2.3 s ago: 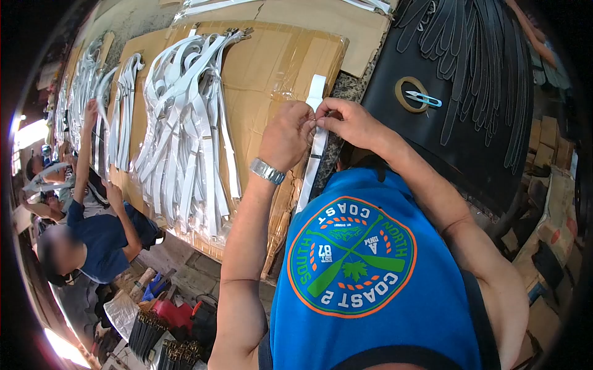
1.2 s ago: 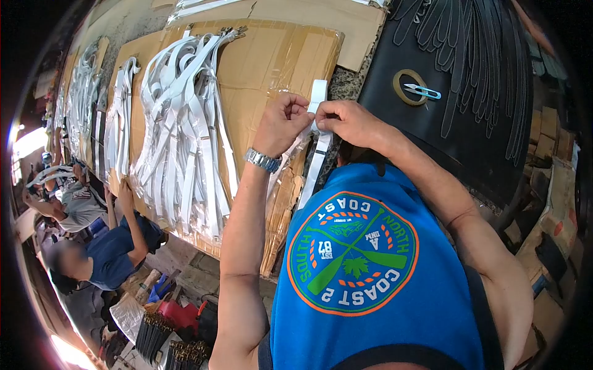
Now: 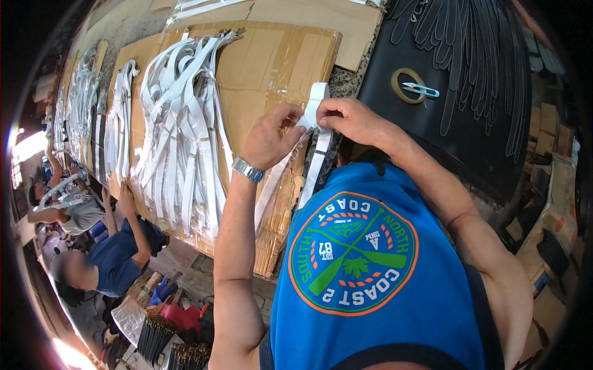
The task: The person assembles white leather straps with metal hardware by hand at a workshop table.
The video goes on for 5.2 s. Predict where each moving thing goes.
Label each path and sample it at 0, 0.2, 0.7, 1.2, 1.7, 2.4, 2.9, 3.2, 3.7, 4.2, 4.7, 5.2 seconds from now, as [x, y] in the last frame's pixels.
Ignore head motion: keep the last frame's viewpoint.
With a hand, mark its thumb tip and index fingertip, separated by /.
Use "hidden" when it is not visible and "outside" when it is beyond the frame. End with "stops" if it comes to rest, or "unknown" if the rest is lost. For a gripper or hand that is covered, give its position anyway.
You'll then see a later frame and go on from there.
left hand: [298, 129]/[298, 117] [297, 128]/[297, 120] [304, 132]/[305, 129] [307, 116]/[300, 112] [301, 123]/[303, 120] [309, 124]/[306, 119] [312, 127]/[309, 124] [317, 132]/[315, 128] [317, 132]/[309, 119] [301, 122]/[292, 117] stops
right hand: [322, 123]/[321, 122] [322, 123]/[320, 122] [322, 125]/[321, 123] [320, 129]/[319, 126] [321, 126]/[319, 123] [325, 126]/[325, 122] [323, 126]/[328, 119] [323, 128]/[328, 113] [337, 109]/[337, 89] [407, 164]/[404, 160] [430, 173]/[427, 171] [431, 171]/[428, 170]

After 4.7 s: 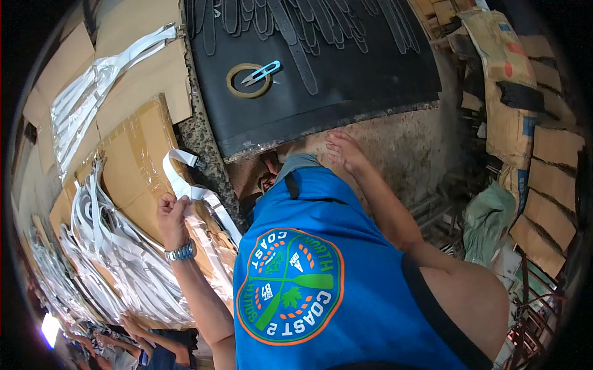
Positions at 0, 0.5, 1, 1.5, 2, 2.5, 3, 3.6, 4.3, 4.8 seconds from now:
white Y-shaped suspender strap with metal clips: [184, 190] [183, 190] [183, 191] [185, 192] [186, 196] [188, 195] [189, 191] [178, 203] [162, 189] [163, 184]
left hand: [183, 196]/[175, 199] [181, 196]/[173, 198] [181, 198]/[174, 200] [187, 200]/[177, 205] [190, 204]/[181, 208] [192, 200]/[182, 205] [192, 201]/[182, 203] [171, 209]/[167, 200] [203, 240]/[190, 231] [195, 242]/[197, 239]
right hand: [331, 134]/[329, 134] [331, 132]/[329, 133] [331, 134]/[330, 134] [258, 178]/[263, 175] [193, 198]/[200, 194] [194, 189]/[201, 183] [196, 193]/[184, 160] [179, 189]/[170, 185] [161, 176]/[162, 165] [155, 147]/[152, 140]

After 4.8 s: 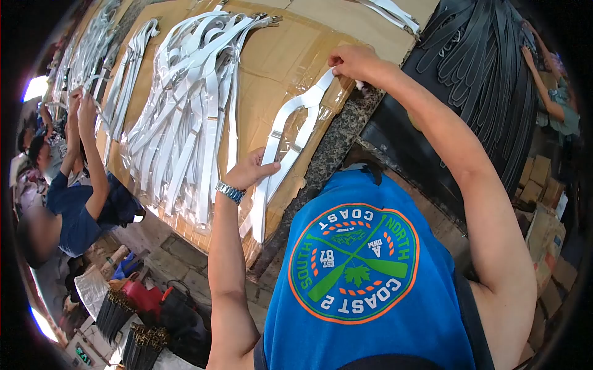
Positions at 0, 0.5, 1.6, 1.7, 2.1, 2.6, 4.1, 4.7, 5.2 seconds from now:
white Y-shaped suspender strap with metal clips: [310, 98] [304, 103] [307, 116] [307, 116] [302, 110] [301, 110] [307, 117] [303, 112] [305, 109]
left hand: [280, 164]/[279, 162] [288, 116]/[277, 112] [296, 115]/[298, 117] [297, 114]/[299, 118] [295, 108]/[296, 112] [292, 108]/[294, 111] [301, 115]/[301, 117] [307, 137]/[296, 131] [310, 128]/[307, 119]
right hand: [334, 71]/[335, 64] [323, 80]/[320, 77] unknown

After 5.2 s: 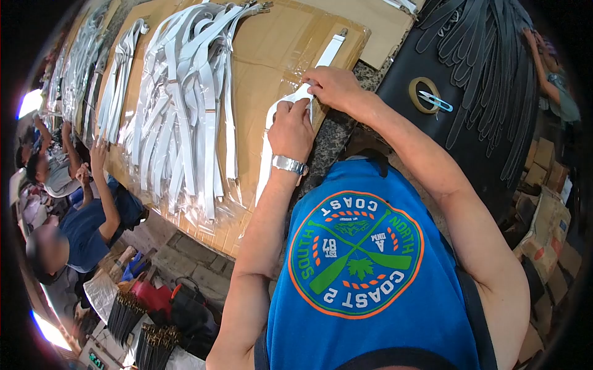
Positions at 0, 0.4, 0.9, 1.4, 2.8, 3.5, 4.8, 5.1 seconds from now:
left hand: [310, 113]/[306, 104] [312, 110]/[311, 104] [310, 102]/[306, 95] [304, 100]/[298, 94] [292, 91]/[296, 80] [273, 175]/[252, 165] [295, 98]/[284, 76] [301, 95]/[292, 78]
right hand: [309, 89]/[307, 79] [312, 87]/[307, 80] [316, 86]/[307, 81] [316, 98]/[315, 88] [314, 94]/[311, 81] [313, 100]/[305, 96] [318, 81]/[321, 71] [310, 92]/[313, 95]

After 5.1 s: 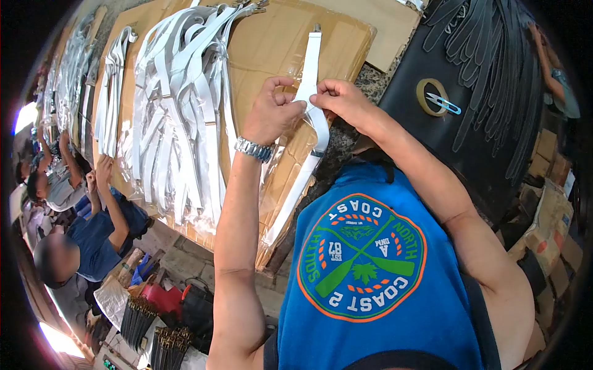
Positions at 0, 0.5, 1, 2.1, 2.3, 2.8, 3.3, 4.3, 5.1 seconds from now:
left hand: [302, 105]/[291, 86] [291, 109]/[299, 99] [294, 112]/[296, 108] [294, 108]/[296, 96] [299, 106]/[298, 94] [303, 103]/[299, 97] [301, 101]/[296, 94] [302, 113]/[296, 110] [307, 111]/[302, 109]

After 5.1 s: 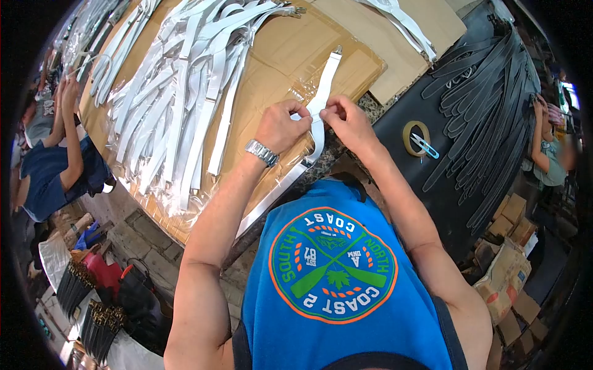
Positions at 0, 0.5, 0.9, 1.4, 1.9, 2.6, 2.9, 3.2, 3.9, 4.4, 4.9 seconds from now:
white Y-shaped suspender strap with metal clips: [315, 111] [314, 116] [315, 117] [319, 111] [323, 116] [315, 124] [315, 118] [311, 119] [311, 116] [311, 104] [304, 104]
left hand: [310, 119]/[304, 116] [311, 122]/[307, 118] [312, 124]/[307, 120] [312, 117]/[304, 112] [315, 127]/[308, 117] [309, 130]/[302, 117] [309, 126]/[302, 116] [309, 123]/[301, 115] [306, 125]/[296, 116] [307, 116]/[301, 109] [299, 111]/[292, 106]
right hand: [324, 112]/[326, 113] [318, 114]/[321, 114] [319, 114]/[323, 113] [332, 114]/[341, 99] [324, 121]/[328, 102] [321, 117]/[319, 116] [329, 120]/[331, 114] [319, 128]/[317, 119] [322, 115]/[324, 111] [315, 109]/[316, 104] [313, 111]/[312, 95]

